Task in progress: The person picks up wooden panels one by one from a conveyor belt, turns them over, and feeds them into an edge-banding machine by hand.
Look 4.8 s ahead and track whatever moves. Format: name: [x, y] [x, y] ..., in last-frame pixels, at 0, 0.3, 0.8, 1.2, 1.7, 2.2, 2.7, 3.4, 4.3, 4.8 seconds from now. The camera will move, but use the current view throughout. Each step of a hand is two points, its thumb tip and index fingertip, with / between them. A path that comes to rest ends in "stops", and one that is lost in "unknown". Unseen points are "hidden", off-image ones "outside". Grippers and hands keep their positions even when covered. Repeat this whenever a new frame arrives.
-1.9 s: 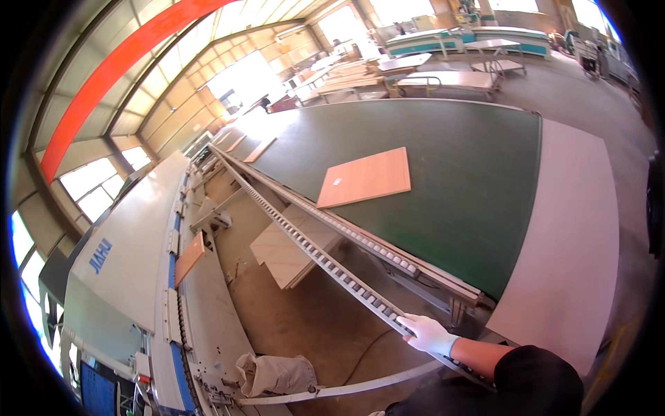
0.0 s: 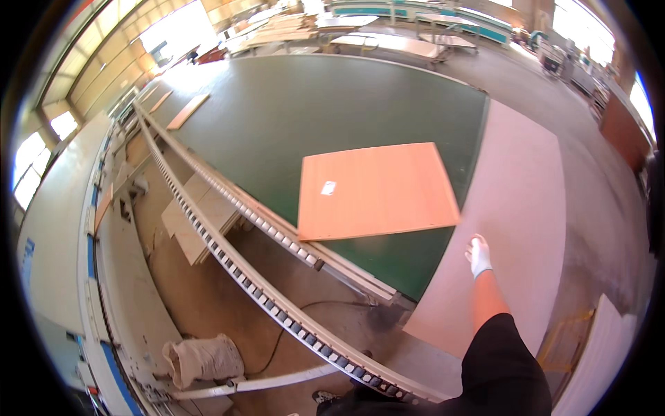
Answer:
light-brown wooden panel with label: [376, 191] [391, 203] [435, 212] [478, 185] [365, 289] [411, 310] [303, 325] outside outside outside
left hand: outside outside outside [226, 317]/[232, 302] [287, 336]/[315, 322] [350, 339]/[367, 329] [243, 397]/[253, 373] outside outside outside
right hand: [473, 238]/[472, 233] [480, 230]/[473, 228] [535, 224]/[525, 219] [572, 170]/[556, 156] [331, 387]/[309, 364] [526, 296]/[527, 289] [476, 286]/[461, 286] [243, 367]/[251, 373] outside outside

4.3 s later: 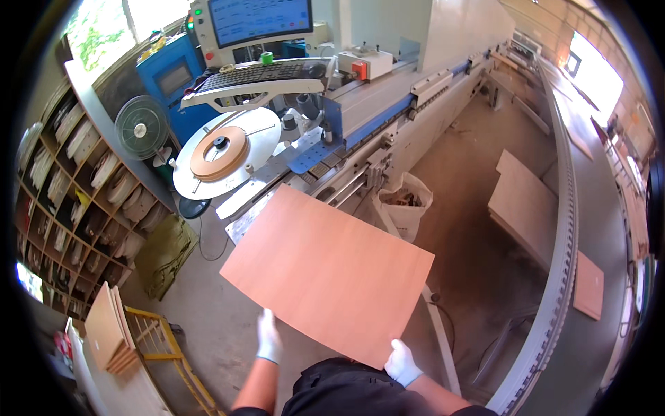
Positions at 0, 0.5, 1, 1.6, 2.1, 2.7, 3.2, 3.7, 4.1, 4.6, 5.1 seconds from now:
light-brown wooden panel with label: [327, 272] [336, 245] [372, 225] [534, 197] stops
light-brown wooden panel with label: [588, 285] [588, 285] [588, 285] [588, 285] [588, 285] outside outside [565, 384] [477, 346] [492, 308] [438, 287]
left hand: [268, 304]/[259, 305] [265, 283]/[278, 283] [295, 246]/[308, 250] [307, 212]/[315, 215] [352, 340]/[351, 333] [371, 364]/[366, 363] [402, 352]/[399, 353] [535, 351]/[534, 354] [443, 296]/[460, 293] [419, 287]/[426, 280] [372, 298]/[380, 279]
right hand: [391, 335]/[384, 334] [353, 335]/[340, 335] [383, 297]/[379, 294] outside/[497, 415] outside outside unknown

